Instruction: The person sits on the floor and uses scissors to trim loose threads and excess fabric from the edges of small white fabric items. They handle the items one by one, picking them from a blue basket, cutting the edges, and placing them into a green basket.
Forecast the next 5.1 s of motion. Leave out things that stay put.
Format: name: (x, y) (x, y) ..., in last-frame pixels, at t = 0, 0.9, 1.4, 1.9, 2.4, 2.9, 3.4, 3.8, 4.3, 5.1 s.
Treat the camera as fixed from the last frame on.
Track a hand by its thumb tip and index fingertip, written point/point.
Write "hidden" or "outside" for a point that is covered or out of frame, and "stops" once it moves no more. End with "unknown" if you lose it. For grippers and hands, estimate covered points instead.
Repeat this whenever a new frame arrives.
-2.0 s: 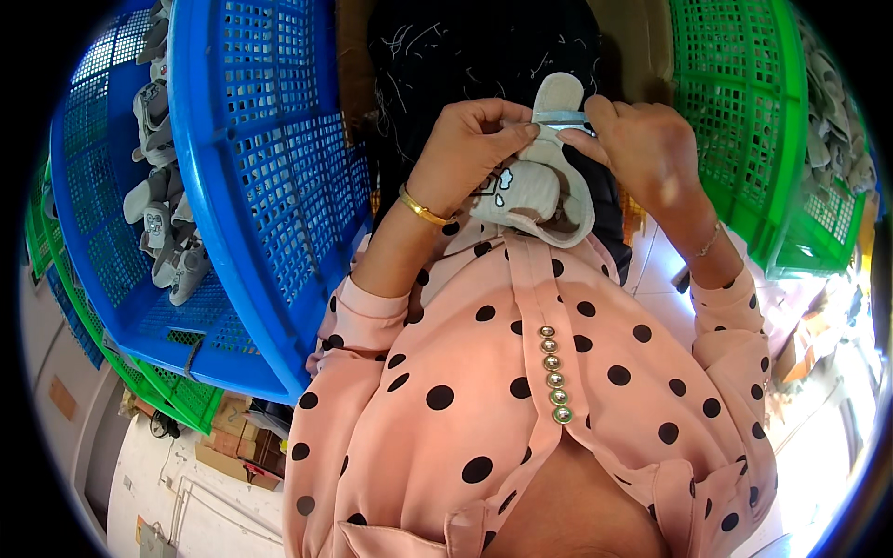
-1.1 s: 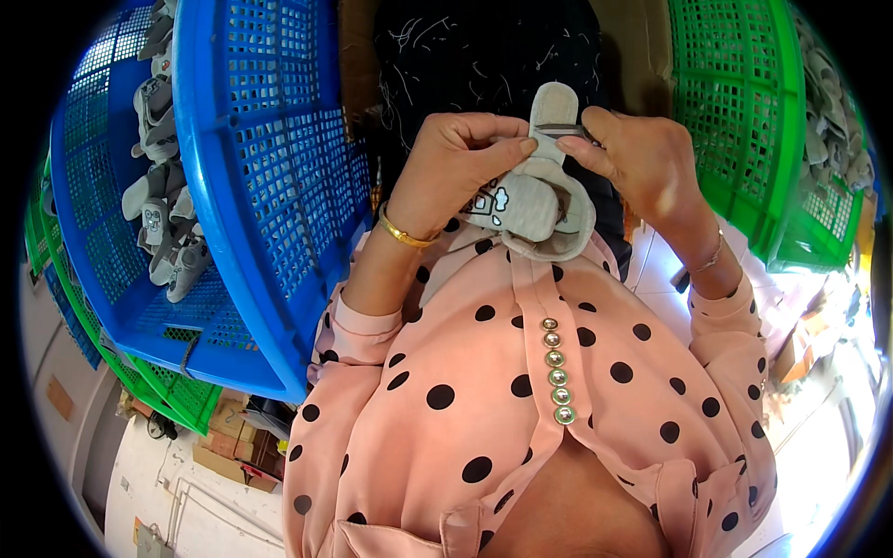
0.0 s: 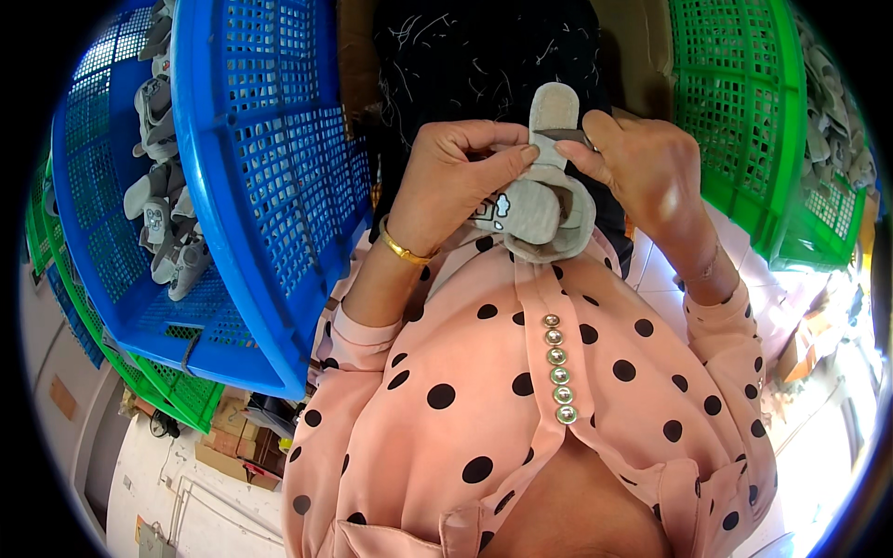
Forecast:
small white fabric shoe with cartoon print: (536, 206) (510, 212) (510, 212) (511, 215) (513, 213) (514, 212) (514, 212) (518, 208) (524, 202) (522, 213)
metal thread snips: (572, 137) (553, 157) (542, 159) (541, 159) (540, 160) (546, 159) (546, 160) (558, 136) (560, 122) (553, 131)
left hand: (535, 152)/(540, 137) (504, 143)/(499, 165) (501, 143)/(501, 165) (504, 143)/(502, 166) (504, 143)/(504, 163) (510, 145)/(509, 164) (511, 147)/(508, 165) (505, 138)/(507, 150) (483, 156)/(483, 126) (496, 164)/(513, 160)
right hand: (560, 152)/(610, 151) (545, 181)/(585, 156) (532, 176)/(584, 165) (532, 174)/(580, 158) (534, 177)/(581, 163) (537, 175)/(581, 162) (536, 173)/(580, 161) (536, 158)/(545, 157) (534, 147)/(521, 141) (525, 152)/(519, 145)

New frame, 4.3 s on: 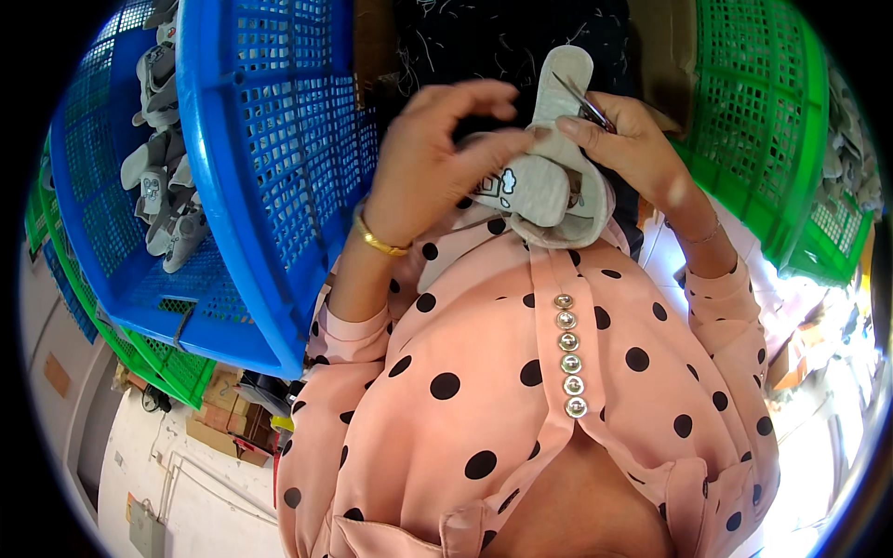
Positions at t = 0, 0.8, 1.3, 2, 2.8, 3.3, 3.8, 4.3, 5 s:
small white fabric shoe with cartoon print: (544, 184) (543, 195) (542, 195) (540, 191) (555, 101) (570, 147) (528, 182) (502, 192) (501, 192)
metal thread snips: (587, 106) (581, 115) (573, 119) (567, 112) (615, 113) (609, 109) (622, 92) (523, 141) (516, 139)
left hand: (508, 133)/(509, 102) (521, 142)/(537, 140) (518, 142)/(532, 142) (519, 141)/(528, 141) (500, 123)/(487, 114) (542, 116)/(553, 89) (499, 158)/(500, 151) (465, 155)/(472, 150) (463, 154)/(472, 148)
right hand: (560, 129)/(545, 122) (552, 133)/(544, 126) (545, 137)/(544, 135) (542, 133)/(552, 131) (587, 106)/(614, 94) (576, 119)/(591, 114) (587, 79)/(594, 92) (516, 157)/(560, 141) (511, 153)/(553, 137)

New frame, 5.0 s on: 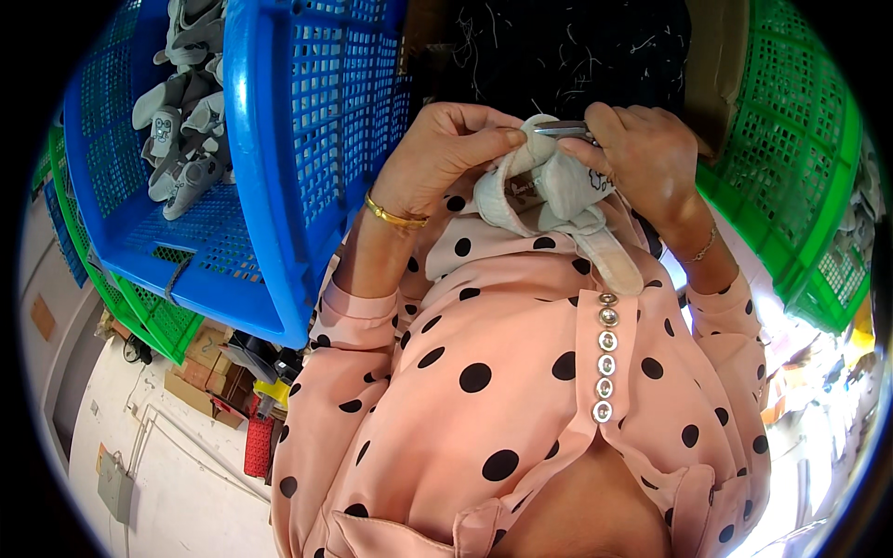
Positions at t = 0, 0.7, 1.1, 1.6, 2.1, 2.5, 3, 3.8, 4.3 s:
small white fabric shoe with cartoon print: (547, 181) (548, 180) (549, 181) (550, 183) (563, 180) (564, 178) (570, 164) (553, 177) (558, 176)
metal thread snips: (571, 131) (578, 130) (572, 131) (573, 133) (606, 129) (602, 123) (614, 113) (606, 150) (611, 125)
left hand: (516, 135)/(524, 132) (518, 136)/(529, 131) (524, 138)/(532, 132) (527, 141)/(533, 135) (547, 142)/(553, 132) (522, 89)/(523, 80) (543, 93)/(542, 80) (541, 127)/(549, 136) (538, 130)/(550, 136)
right hand: (563, 144)/(606, 137) (569, 143)/(613, 137) (563, 145)/(607, 137) (561, 147)/(606, 139) (578, 141)/(579, 126) (575, 135)/(589, 140) (587, 123)/(601, 127) (589, 164)/(635, 154) (585, 141)/(626, 139)

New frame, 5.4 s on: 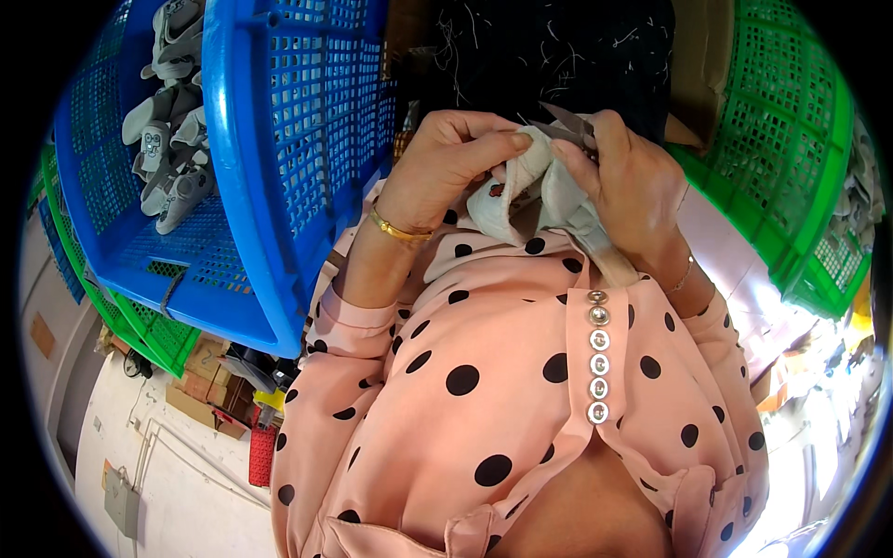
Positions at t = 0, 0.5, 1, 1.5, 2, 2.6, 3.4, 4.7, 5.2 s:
small white fabric shoe with cartoon print: (539, 188) (537, 187) (537, 187) (542, 183) (541, 189) (542, 187) (543, 190) (569, 122) (577, 116)
metal thread snips: (575, 130) (576, 139) (576, 138) (589, 127) (569, 133) (580, 127) (572, 135) (601, 128) (606, 134)
left hand: (524, 136)/(533, 138) (513, 134)/(525, 139) (515, 133)/(524, 137) (505, 137)/(515, 139) (508, 138)/(521, 140) (509, 138)/(522, 136) (516, 145)/(529, 142) (569, 174)/(569, 136) (569, 151)/(569, 139)
right hand: (550, 148)/(594, 142) (559, 161)/(606, 148) (558, 159)/(601, 146) (565, 145)/(603, 139) (565, 150)/(609, 138) (569, 147)/(608, 139) (571, 149)/(607, 140) (583, 137)/(569, 154) (586, 144)/(580, 166)

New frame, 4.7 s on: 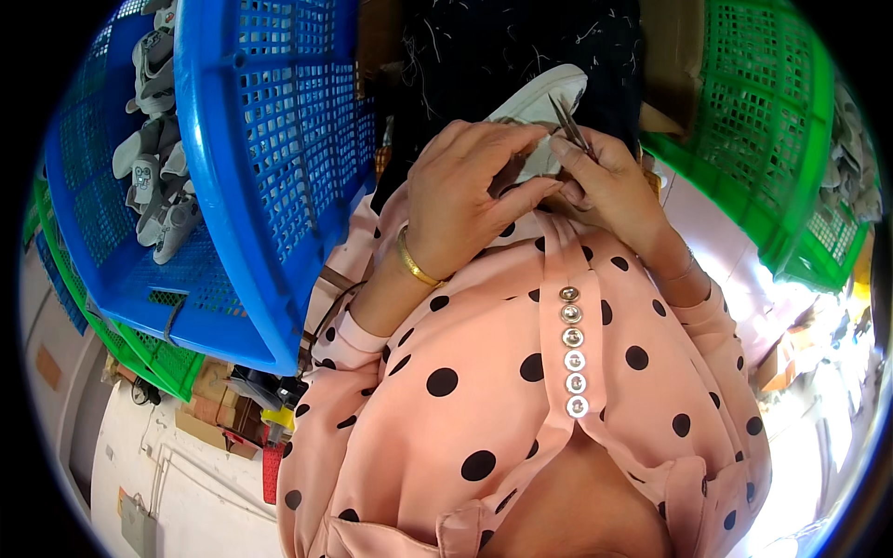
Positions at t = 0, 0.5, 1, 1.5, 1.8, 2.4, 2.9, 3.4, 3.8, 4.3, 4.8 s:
small white fabric shoe with cartoon print: (537, 126) (544, 118) (544, 122) (543, 122) (540, 128) (543, 126) (539, 116) (522, 132) (536, 106) (518, 120) (533, 94)
metal thread snips: (571, 127) (577, 133) (589, 146) (582, 149) (578, 153) (581, 143) (579, 135) (575, 128) (571, 132) (573, 125) (571, 113)
left hand: (541, 177)/(536, 139) (539, 155)/(537, 142) (527, 140)/(520, 136) (526, 139)/(520, 136) (506, 131)/(499, 125) (529, 127)/(528, 124) (524, 162)/(528, 149) (443, 90)/(446, 77) (536, 149)/(537, 124) (459, 98)/(447, 70) (519, 118)/(524, 99)
right hand: (552, 139)/(541, 157) (556, 146)/(553, 167) (585, 165)/(627, 162) (582, 163)/(625, 162) (556, 162)/(567, 162) (556, 160)/(547, 160) (557, 150)/(556, 168) (555, 149)/(553, 163) (554, 152)/(544, 149) (556, 149)/(542, 143) (556, 141)/(544, 140)

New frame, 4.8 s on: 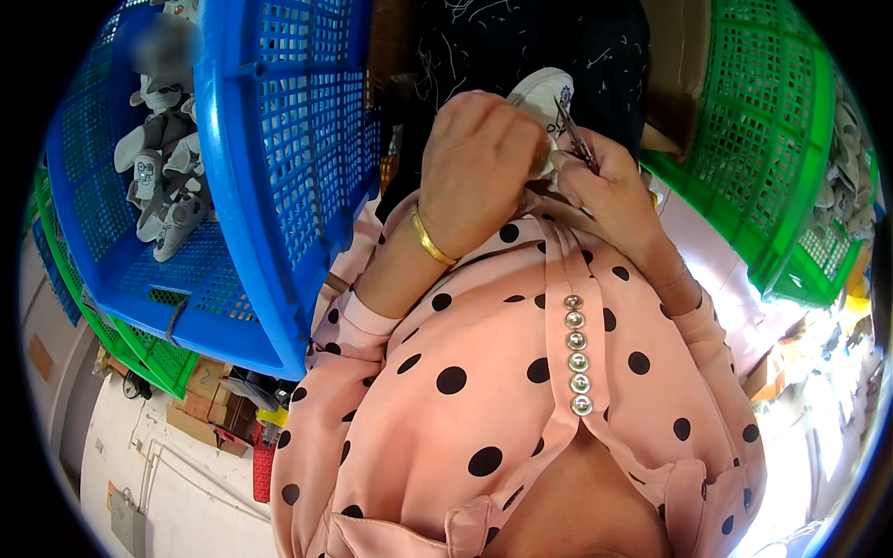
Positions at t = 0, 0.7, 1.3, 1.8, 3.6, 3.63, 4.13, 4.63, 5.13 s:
small white fabric shoe with cartoon print: (541, 119) (529, 124) (530, 124) (554, 109) outside outside (567, 93) (596, 179) (568, 187)
metal thread snips: (576, 138) (585, 139) (580, 147) (616, 58) (714, 126) (713, 123) (664, 103) (634, 151) (627, 141)
left hand: (527, 141)/(533, 124) (521, 168)/(536, 153) (523, 176)/(534, 159) (505, 109)/(505, 94) (715, 56)/outside (719, 67)/(698, 10) (580, 194)/(573, 140) (585, 218)/(600, 206) (568, 166)/(585, 151)
right hand: (561, 164)/(549, 162) (581, 153)/(620, 152) (576, 161)/(618, 158) (594, 69)/(614, 50) (701, 93)/(742, 81) (697, 93)/(737, 80) (652, 111)/(663, 89) (620, 153)/(627, 156) (620, 152)/(623, 153)

